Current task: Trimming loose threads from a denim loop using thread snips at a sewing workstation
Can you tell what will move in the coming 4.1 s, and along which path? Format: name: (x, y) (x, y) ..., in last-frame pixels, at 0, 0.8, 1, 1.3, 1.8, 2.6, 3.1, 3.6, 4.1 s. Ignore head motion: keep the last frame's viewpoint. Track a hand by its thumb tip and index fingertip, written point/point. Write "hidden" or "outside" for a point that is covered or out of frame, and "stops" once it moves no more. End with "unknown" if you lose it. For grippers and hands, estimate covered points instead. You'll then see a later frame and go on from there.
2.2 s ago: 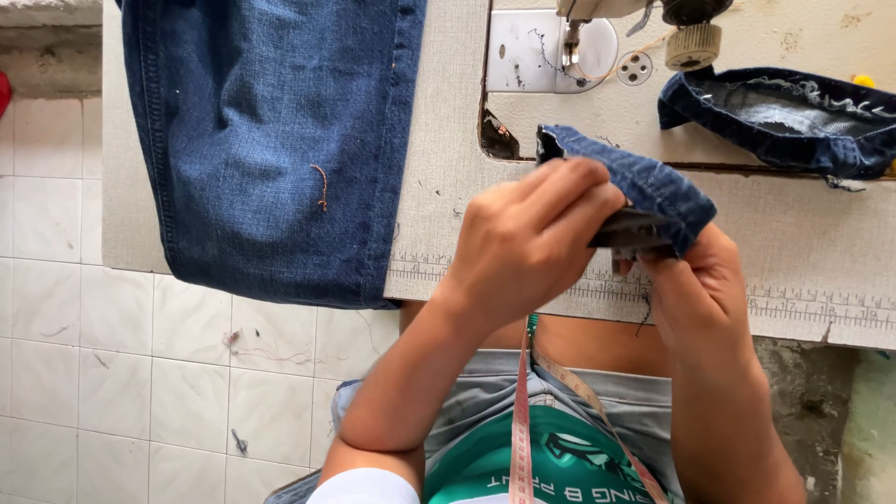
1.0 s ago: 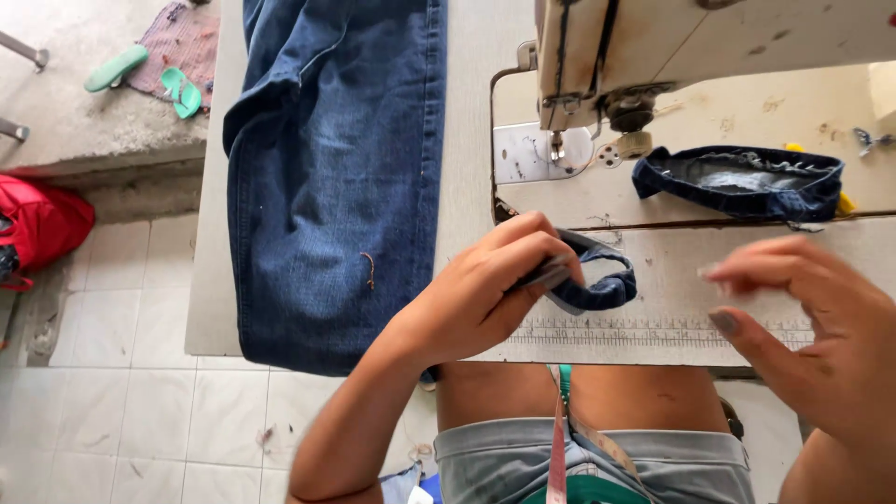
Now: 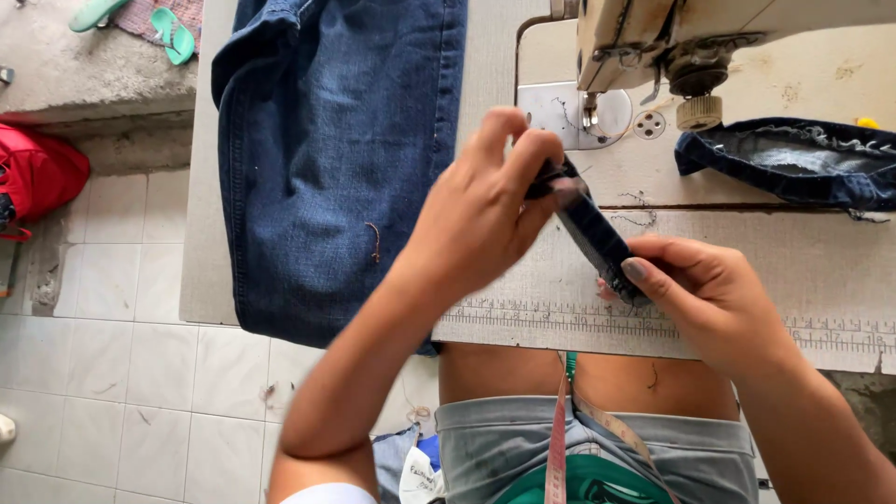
denim hem loop: (595, 234) (602, 226) (598, 233) (587, 247) (580, 253) (589, 249) (598, 223) (606, 231) (574, 261)
black thread snips: (543, 182) (556, 299) (554, 301) (558, 302) (552, 310) (560, 310) (561, 299) (549, 284) (553, 295)
left hand: (578, 200)/(547, 147) (571, 306)/(568, 313) (571, 306)/(551, 308) (575, 307)/(552, 268) (571, 313)/(540, 283) (572, 311)/(538, 293) (588, 313)/(555, 264) (583, 275)/(582, 260) (596, 306)/(587, 316)
right hand: (632, 272)/(607, 261) (626, 277)/(619, 261) (620, 286)/(613, 271) (608, 302)/(600, 284) (611, 315)/(592, 301) (611, 320)/(597, 307) (634, 289)/(634, 250) (609, 291)/(578, 257) (597, 337)/(603, 342)

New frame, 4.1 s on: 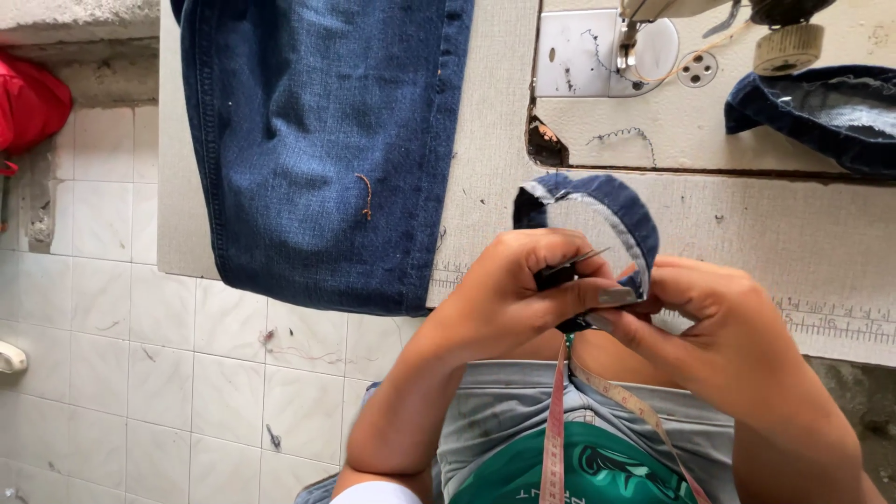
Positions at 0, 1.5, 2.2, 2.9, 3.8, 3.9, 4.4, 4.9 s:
denim hem loop: (591, 231) (632, 206) (634, 205) (607, 207) (619, 191) (617, 188) (629, 183) (608, 197)
black thread snips: (564, 270) (617, 282) (616, 279) (590, 247) (587, 244) (628, 270) (628, 258) (580, 202)
left hand: (614, 286)/(602, 296) (624, 293)/(613, 277) (630, 273)/(607, 293) (595, 260)/(605, 232) (616, 262)/(594, 200) (624, 286)/(623, 245) (641, 262)/(628, 253) (646, 234)/(610, 184)
right hand: (609, 316)/(614, 321) (661, 279)/(652, 292) (651, 279)/(652, 296) (637, 277)/(635, 292) (661, 249)/(662, 259) (661, 250)/(661, 258) (668, 268)/(660, 276) (640, 282)/(649, 298)

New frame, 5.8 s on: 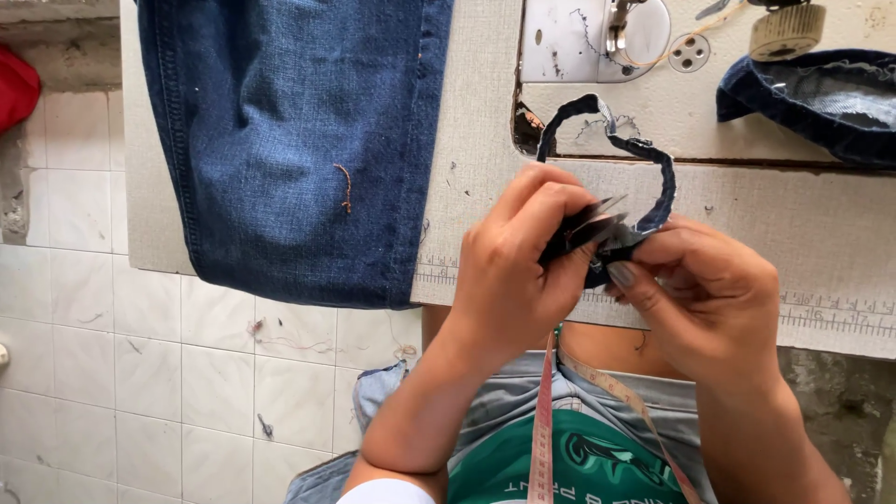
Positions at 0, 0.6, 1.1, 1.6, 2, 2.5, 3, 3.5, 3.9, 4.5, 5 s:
denim hem loop: (609, 185) (620, 173) (621, 175) (632, 165) (625, 171) (634, 174) (636, 165) (644, 168) stops
black thread snips: (578, 230) (619, 269) (613, 270) (605, 245) (597, 248) (591, 215) (630, 262) (610, 263) (606, 262) (618, 264) (577, 265)
left hand: (584, 235)/(587, 211) (627, 282)/(608, 267) (632, 272)/(610, 271) (610, 246)/(609, 224) (583, 247)/(600, 220) (634, 240)/(599, 181) (637, 276)/(620, 247) (626, 264)/(602, 261) (629, 265)/(598, 270) (636, 269)/(612, 265) (627, 244)/(598, 262)
right hand: (615, 269)/(631, 279) (643, 249)/(644, 259) (632, 261)/(630, 272) (626, 268)/(628, 275) (625, 258)/(636, 253) (646, 258)/(654, 255) (647, 251)/(653, 266) (630, 256)/(645, 283) (636, 252)/(644, 270) (645, 254)/(659, 277) (616, 259)/(630, 277)

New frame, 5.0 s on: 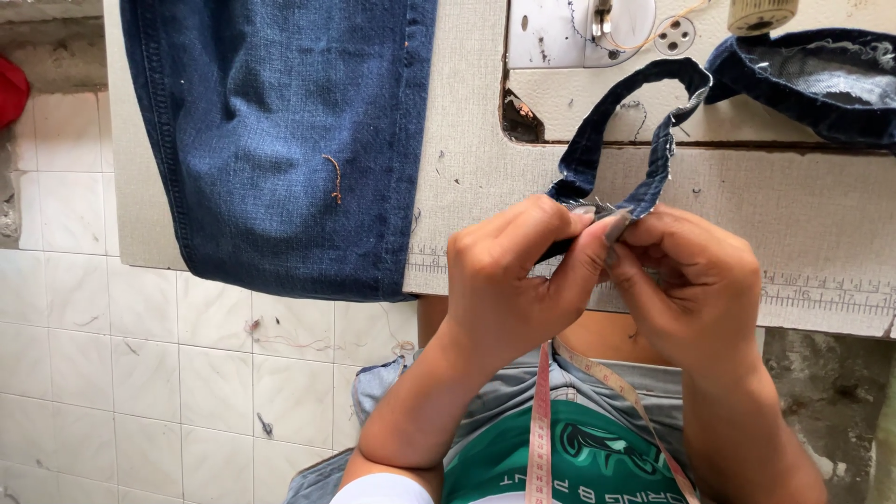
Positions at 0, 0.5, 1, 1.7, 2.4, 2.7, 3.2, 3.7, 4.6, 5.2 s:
denim hem loop: (630, 147) (631, 144) (641, 156) (648, 154) (648, 159) (642, 166) (653, 151) (650, 170) (691, 155) (682, 156)
black thread snips: (563, 245) (559, 191) (574, 192) (624, 244) (625, 239) (613, 221) (593, 205) (582, 191) (648, 236) (611, 234)
left hand: (612, 222)/(583, 242) (603, 189)/(577, 199) (572, 208)/(596, 183) (635, 253)/(616, 218) (640, 247)/(621, 229) (632, 224)/(615, 226) (584, 211)/(598, 190) (576, 204)/(599, 183) (646, 248)/(636, 230) (635, 232)/(614, 234)
right hand: (604, 241)/(618, 259) (618, 245)/(625, 247) (621, 239)/(632, 240) (646, 223)/(654, 241) (642, 239)/(652, 253) (615, 254)/(617, 261) (618, 247)/(623, 251) (625, 238)/(640, 234) (664, 223)/(676, 234) (650, 225)/(657, 237)

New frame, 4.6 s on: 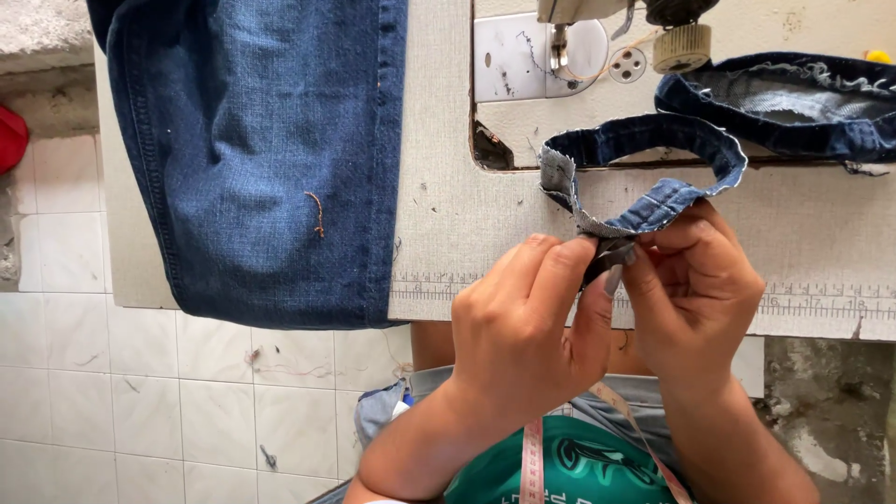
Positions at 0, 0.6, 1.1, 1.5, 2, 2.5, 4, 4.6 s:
black thread snips: (602, 259) (570, 258) (554, 263) (553, 265) (570, 240) (572, 227) (599, 266) (561, 269)
left hand: (600, 271)/(592, 254) (590, 255)/(574, 257) (591, 254)/(566, 259) (584, 258)/(557, 264) (587, 241)/(591, 216) (568, 234)/(590, 210) (594, 275)/(595, 250) (597, 265)/(580, 262)
right hand: (628, 241)/(640, 251) (614, 244)/(622, 256) (609, 247)/(616, 255) (607, 254)/(614, 263) (602, 258)/(609, 257) (612, 247)/(613, 244) (631, 249)/(629, 259) (612, 261)/(628, 279)

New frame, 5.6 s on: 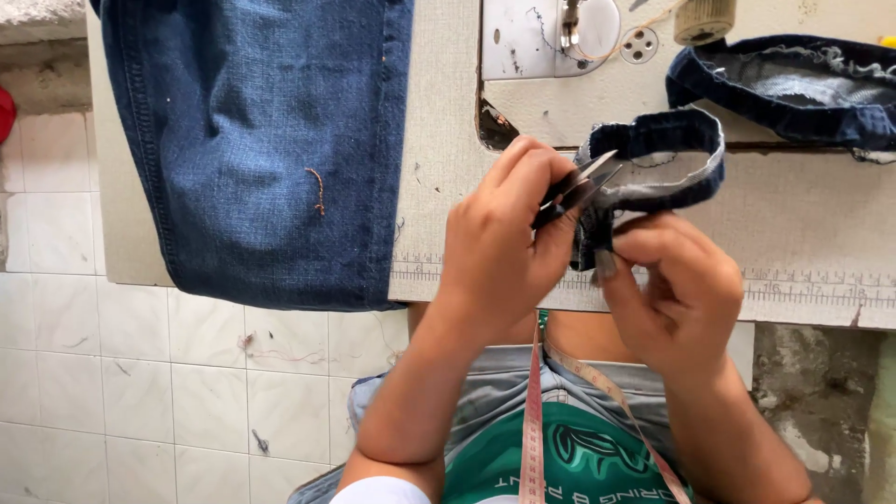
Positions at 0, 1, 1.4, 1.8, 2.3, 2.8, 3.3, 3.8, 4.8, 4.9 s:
denim hem loop: (648, 175) (628, 163) (627, 164) (629, 169) (621, 161) (620, 165) (597, 152) (621, 163) (619, 170) (622, 171)
black thread snips: (571, 190) (604, 244) (607, 236) (604, 239) (571, 234) (589, 207) (587, 221) (585, 237) (580, 241) (558, 244)
left hand: (572, 206)/(573, 192) (606, 255)/(583, 240) (611, 253)/(585, 241) (611, 248)/(584, 261) (607, 252)/(593, 211) (573, 217)/(577, 193) (568, 222)/(585, 200) (602, 241)/(588, 196) (611, 227)/(595, 244) (601, 219)/(587, 226)
right hand: (615, 255)/(615, 262) (628, 237)/(627, 263) (628, 244)/(633, 269) (625, 252)/(636, 274) (609, 248)/(609, 263) (610, 245)/(609, 263) (613, 234)/(619, 234) (636, 234)/(646, 229) (615, 251)/(621, 250) (615, 252)/(621, 250)

